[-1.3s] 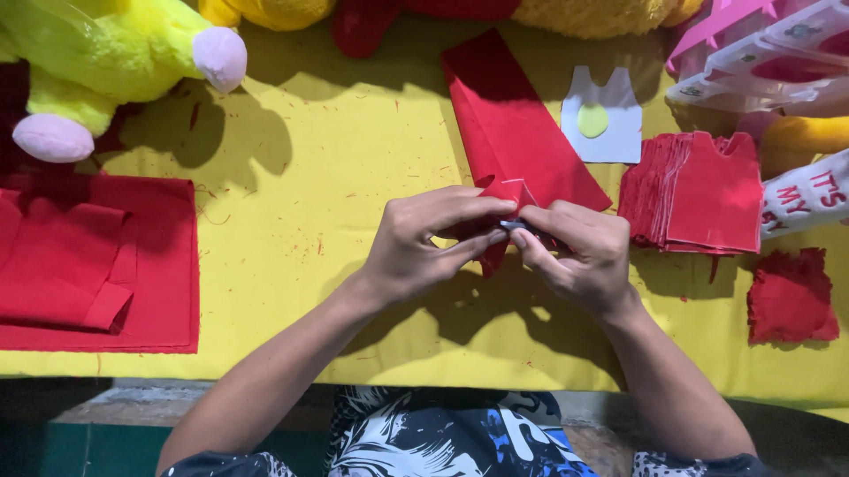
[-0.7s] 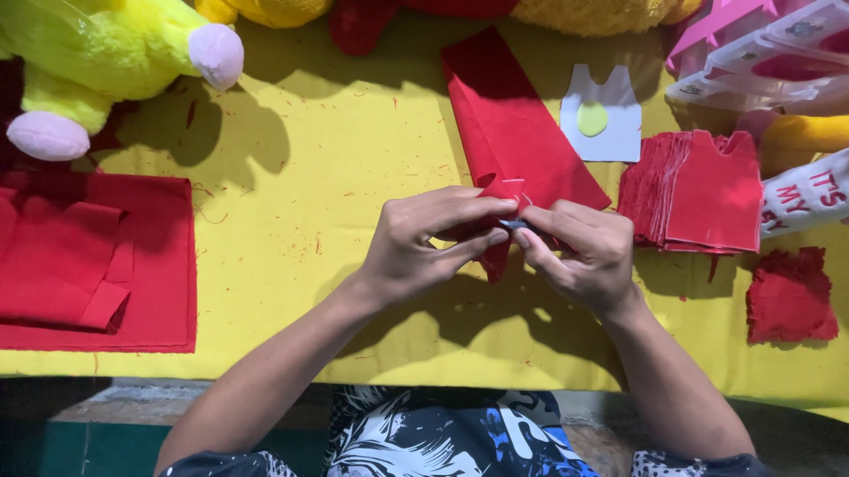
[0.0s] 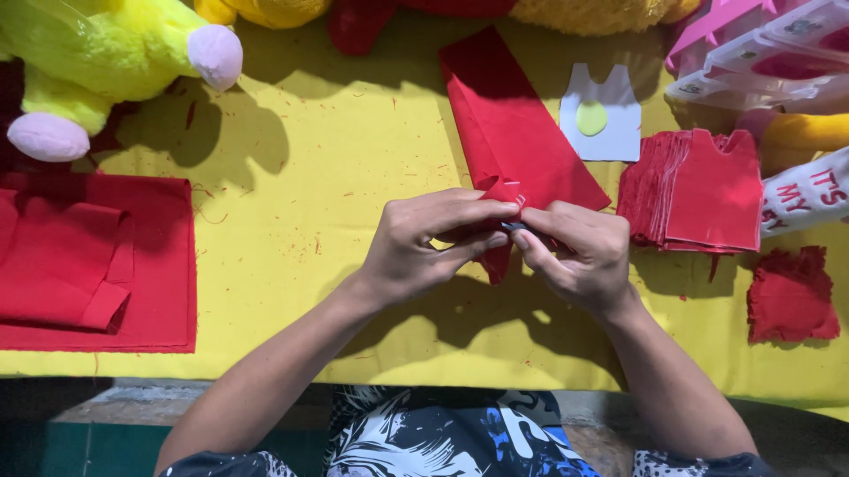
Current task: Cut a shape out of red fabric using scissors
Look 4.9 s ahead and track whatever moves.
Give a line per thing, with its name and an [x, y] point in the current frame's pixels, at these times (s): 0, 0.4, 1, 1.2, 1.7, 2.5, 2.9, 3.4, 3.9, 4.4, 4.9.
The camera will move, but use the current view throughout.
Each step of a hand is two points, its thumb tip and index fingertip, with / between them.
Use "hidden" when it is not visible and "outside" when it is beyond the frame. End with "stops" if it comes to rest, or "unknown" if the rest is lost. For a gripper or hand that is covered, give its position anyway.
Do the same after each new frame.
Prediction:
small black thread snips: [533, 233] [534, 234] [537, 237] [539, 237] [541, 238] [551, 235] [573, 222] [586, 218] [577, 219] [539, 234] [540, 228]
left hand: [506, 237]/[513, 208] [508, 237]/[517, 210] [508, 241]/[516, 213] [508, 242]/[520, 213] [509, 244]/[522, 216] [509, 231]/[521, 177] [506, 250]/[517, 162] [502, 238]/[520, 214] [507, 246]/[517, 216] [495, 217]/[505, 197] [494, 221]/[505, 200]
right hand: [518, 228]/[514, 217] [519, 229]/[515, 220] [516, 230]/[514, 226] [515, 229]/[514, 227] [516, 229]/[515, 229] [527, 237]/[524, 228] [538, 226]/[531, 199] [542, 217]/[544, 213] [535, 208]/[535, 198] [518, 241]/[510, 214] [526, 229]/[514, 210]

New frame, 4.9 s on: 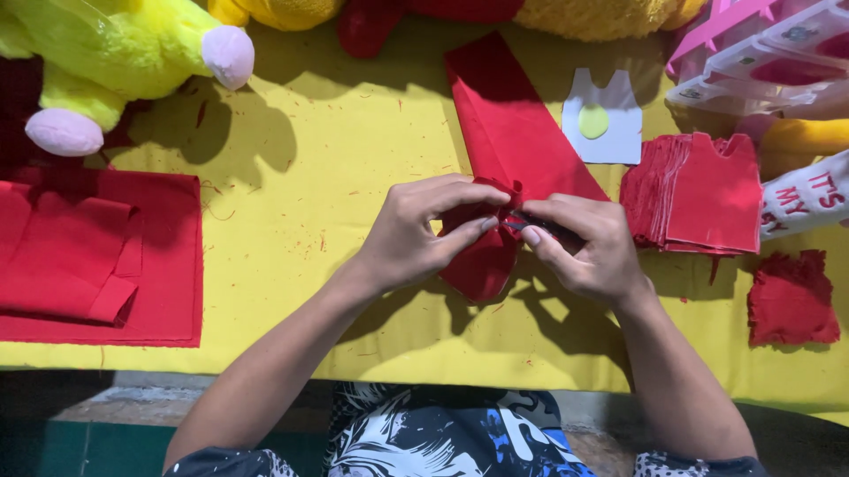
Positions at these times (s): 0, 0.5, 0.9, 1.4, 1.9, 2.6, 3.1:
left hand: [497, 218]/[507, 198] [505, 228]/[516, 208] [507, 229]/[519, 209] [509, 233]/[519, 210] stops
right hand: [528, 227]/[517, 210] [525, 223]/[512, 221] [525, 220]/[514, 226] [524, 221]/[512, 229] [526, 221]/[515, 228] [517, 223]/[516, 238] [519, 223]/[520, 242]

